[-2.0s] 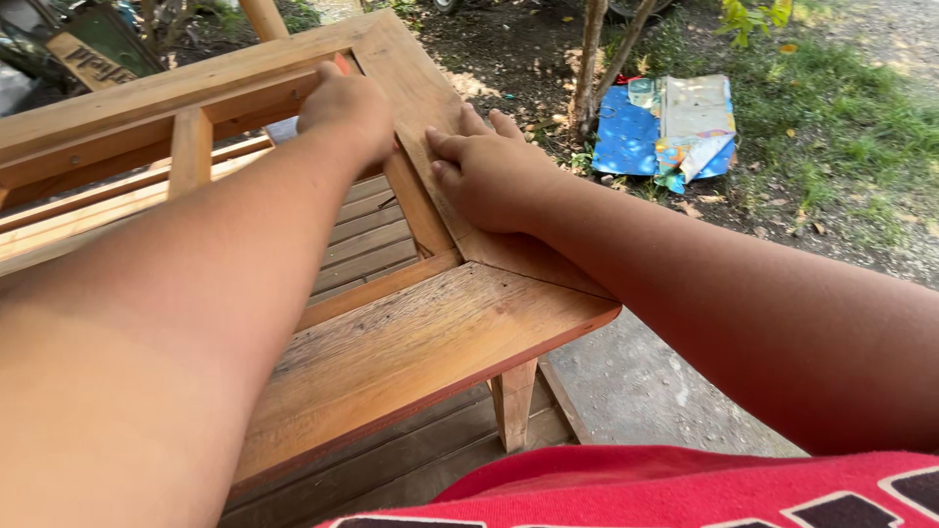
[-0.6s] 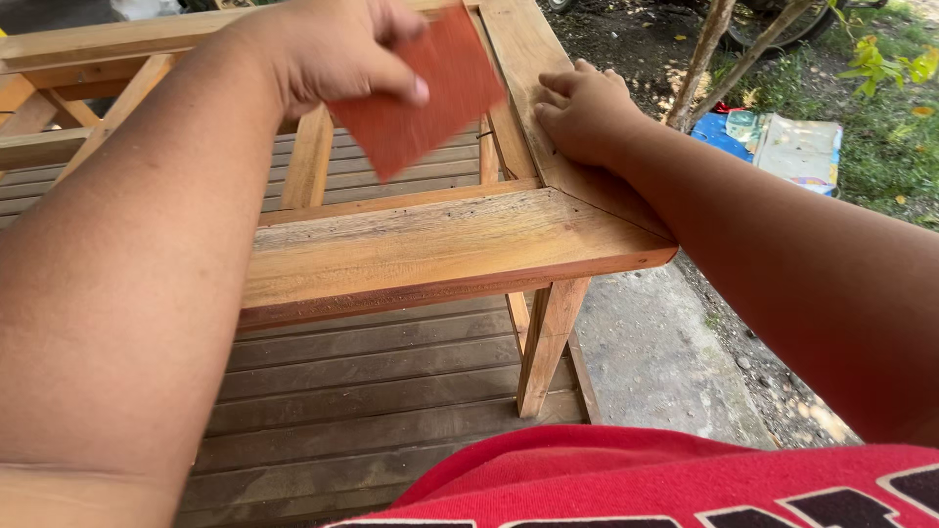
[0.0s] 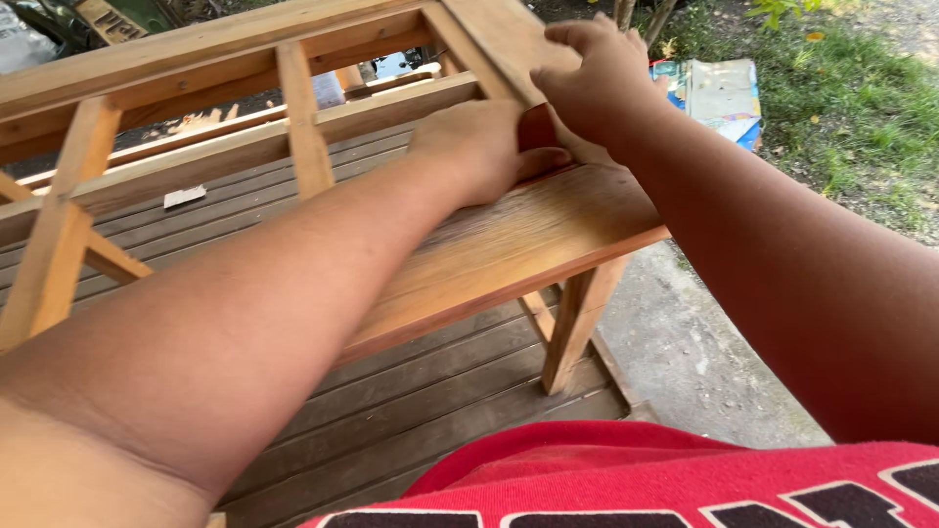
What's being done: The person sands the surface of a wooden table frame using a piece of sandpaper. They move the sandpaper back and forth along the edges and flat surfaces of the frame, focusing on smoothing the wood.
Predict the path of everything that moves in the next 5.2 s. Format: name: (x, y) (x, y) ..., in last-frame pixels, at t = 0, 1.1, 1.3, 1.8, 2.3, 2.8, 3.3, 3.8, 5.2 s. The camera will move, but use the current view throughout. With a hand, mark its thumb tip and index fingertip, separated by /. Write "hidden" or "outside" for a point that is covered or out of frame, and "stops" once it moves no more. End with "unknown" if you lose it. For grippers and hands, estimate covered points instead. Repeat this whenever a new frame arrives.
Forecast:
folded red-orange sandpaper: (537, 135) (521, 147) (464, 174) (540, 145) (352, 197) (334, 173) (320, 135) (288, 116) (307, 37)
left hand: (571, 160)/(530, 153) (547, 181)/(489, 148) (496, 199)/(436, 173) (570, 174)/(510, 146) (388, 215)/(321, 194) (370, 174)/(308, 187) (347, 131)/(291, 150) (331, 129)/(305, 115) (303, 55)/(299, 48)
right hand: (539, 75)/(551, 29) (618, 109)/(643, 80) (636, 99)/(660, 79) (591, 102)/(621, 84) (494, 127)/(510, 59) (474, 168)/(488, 107) (473, 171)/(486, 114) (460, 182)/(463, 113) (360, 171)/(348, 100)

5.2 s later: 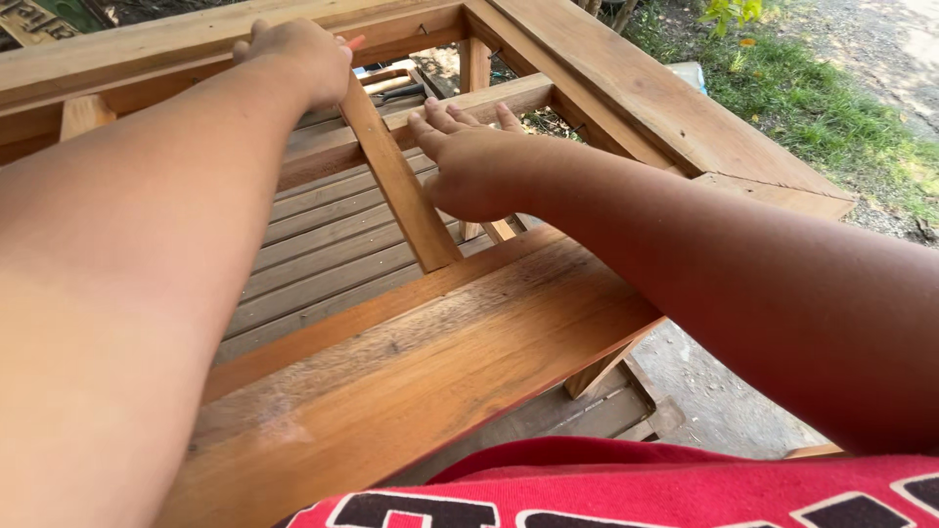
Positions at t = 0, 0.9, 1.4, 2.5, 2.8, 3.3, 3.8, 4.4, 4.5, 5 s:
folded red-orange sandpaper: (349, 44) (352, 68) (352, 70) (465, 86) (493, 85) (554, 65) (513, 68) (376, 118) (378, 103) (366, 110)
left hand: (348, 63)/(336, 55) (356, 87)/(367, 83) (348, 92)/(364, 78) (482, 117)/(496, 107) (497, 115)/(510, 109) (561, 92)/(565, 90) (527, 94)/(533, 83) (394, 145)/(401, 132) (396, 133)/(394, 125) (387, 134)/(380, 132)
right hand: (441, 185)/(418, 111) (381, 182)/(417, 126) (370, 187)/(407, 126) (537, 153)/(577, 75) (575, 135)/(593, 71) (576, 124)/(591, 64) (544, 122)/(557, 66) (489, 158)/(458, 101) (472, 169)/(437, 103) (467, 175)/(427, 97)

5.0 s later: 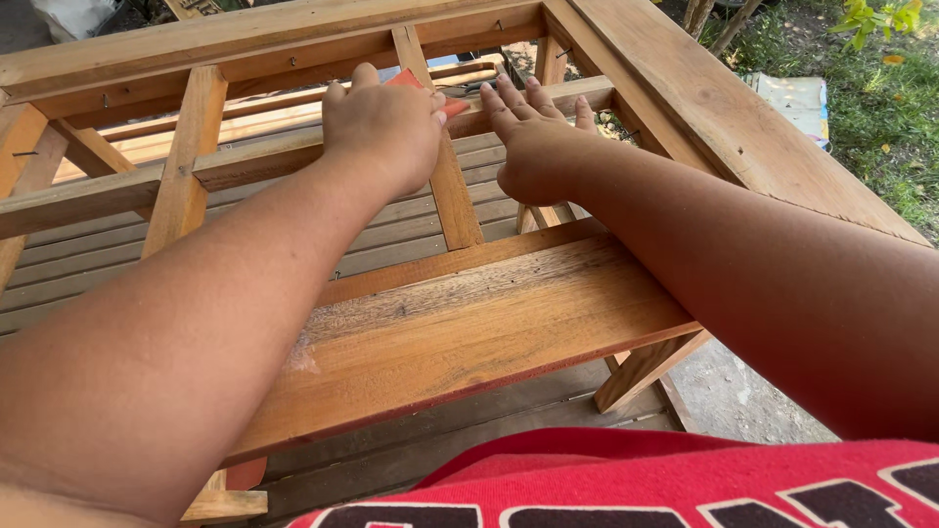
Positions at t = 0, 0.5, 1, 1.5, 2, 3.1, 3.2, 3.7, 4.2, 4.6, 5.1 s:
folded red-orange sandpaper: (423, 92) (418, 117) (429, 157) (443, 170) (444, 154) (447, 190) (447, 165) (451, 228) (406, 241) (518, 190) (639, 181)
left hand: (441, 120)/(435, 117) (440, 144)/(443, 135) (438, 194)/(457, 171) (450, 205)/(467, 180) (449, 189)/(459, 164) (452, 224)/(463, 202) (451, 197)/(468, 181) (454, 263)/(484, 232) (386, 280)/(438, 247) (515, 229)/(520, 220) (630, 198)/(626, 204)
right hand: (519, 171)/(490, 83) (520, 168)/(488, 83) (521, 155)/(479, 90) (520, 138)/(478, 94) (519, 130)/(475, 93) (509, 127)/(475, 99) (507, 126)/(475, 99) (518, 111)/(475, 80) (528, 117)/(495, 73) (565, 111)/(544, 60) (595, 91)/(571, 38)

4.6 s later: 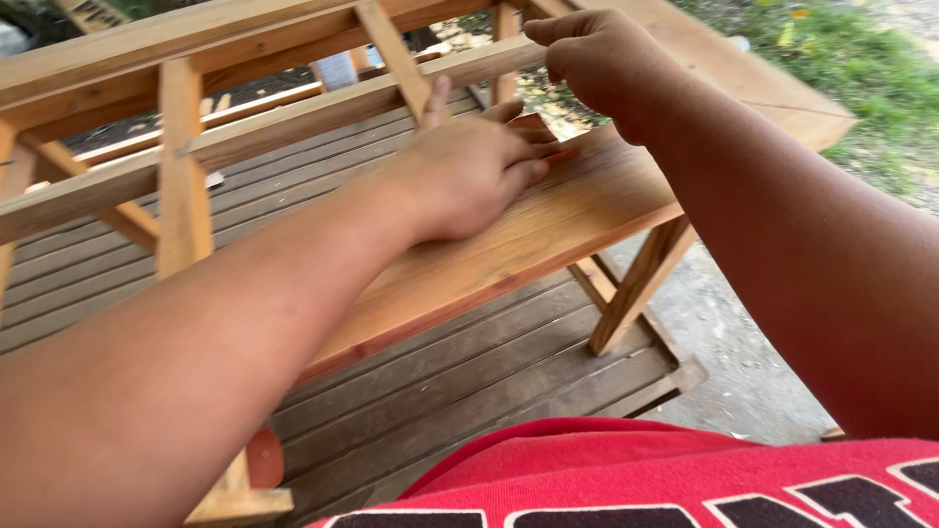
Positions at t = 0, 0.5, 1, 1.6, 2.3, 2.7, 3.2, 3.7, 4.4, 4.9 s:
folded red-orange sandpaper: (531, 135) (629, 120) (579, 135) (413, 195) (389, 178) (375, 167) (355, 160) (383, 154) (399, 134) (411, 133)
left hand: (536, 166)/(533, 167) (625, 133)/(619, 144) (582, 158)/(585, 153) (396, 220)/(413, 197) (462, 181)/(486, 168) (364, 202)/(402, 187) (344, 200)/(387, 187) (370, 185)/(404, 175) (391, 169)/(426, 155) (400, 164)/(429, 150)
right hand: (557, 66)/(530, 28) (579, 47)/(550, 6) (535, 89)/(521, 75) (486, 95)/(517, 134) unknown

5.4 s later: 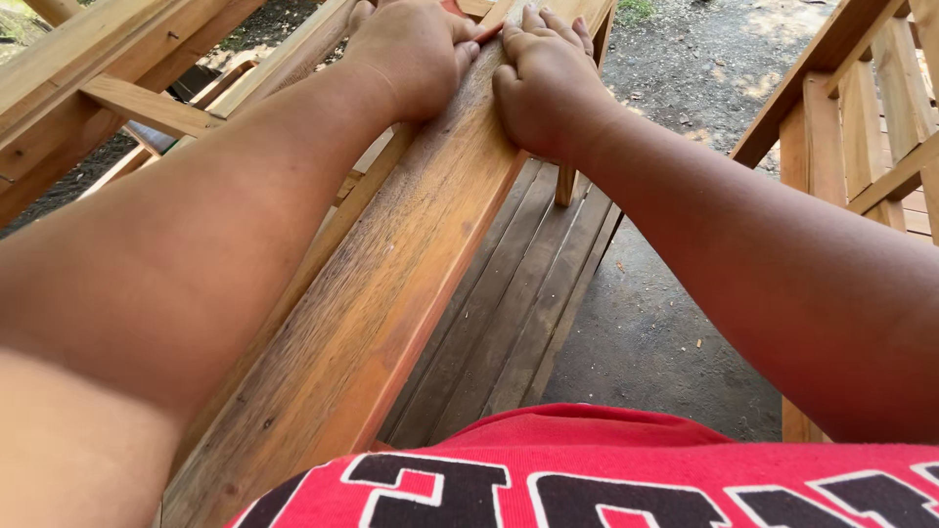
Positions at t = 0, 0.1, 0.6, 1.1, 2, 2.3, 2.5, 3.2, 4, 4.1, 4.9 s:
folded red-orange sandpaper: (464, 19) (455, 36) (448, 46) (449, 48) (479, 9) (429, 71) (459, 39) (464, 64) (362, 146) (355, 154) (302, 226)
left hand: (473, 53)/(480, 42) (465, 62)/(468, 52) (461, 69)/(464, 56) (460, 69)/(464, 58) (490, 27)/(486, 27) (442, 96)/(445, 89) (467, 65)/(469, 54) (462, 76)/(458, 77) (381, 184)/(390, 158) (384, 183)/(386, 157) (330, 262)/(332, 245)
right hand: (504, 70)/(511, 23) (504, 69)/(510, 22) (512, 59)/(517, 17) (517, 53)/(523, 13) (518, 48)/(521, 4) (517, 55)/(519, 14) (518, 57)/(520, 18) (482, 71)/(502, 56) (438, 92)/(428, 88) (427, 98)/(426, 100) (307, 179)/(318, 174)

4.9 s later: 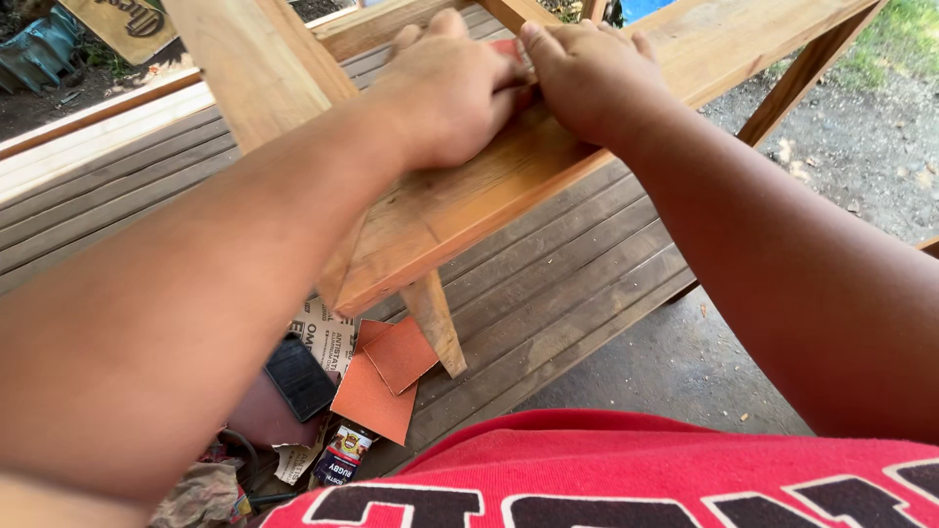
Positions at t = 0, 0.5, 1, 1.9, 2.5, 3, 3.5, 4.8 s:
folded red-orange sandpaper: (509, 62) (271, 121) (248, 115) (229, 111) (188, 92) (175, 122) outside outside
left hand: (517, 97)/(517, 93) (323, 183)/(341, 153) (320, 143)/(316, 123) (314, 108)/(282, 100) (257, 82)/(230, 74) (243, 122)/(201, 88) outside (404, 16)/outside
right hand: (529, 27)/(528, 39) (302, 66)/(314, 55) (242, 67)/(273, 91) (204, 64)/(234, 103) (206, 59)/(219, 44) (208, 77)/(231, 53) (291, 88)/(275, 46) outside/(372, 12)

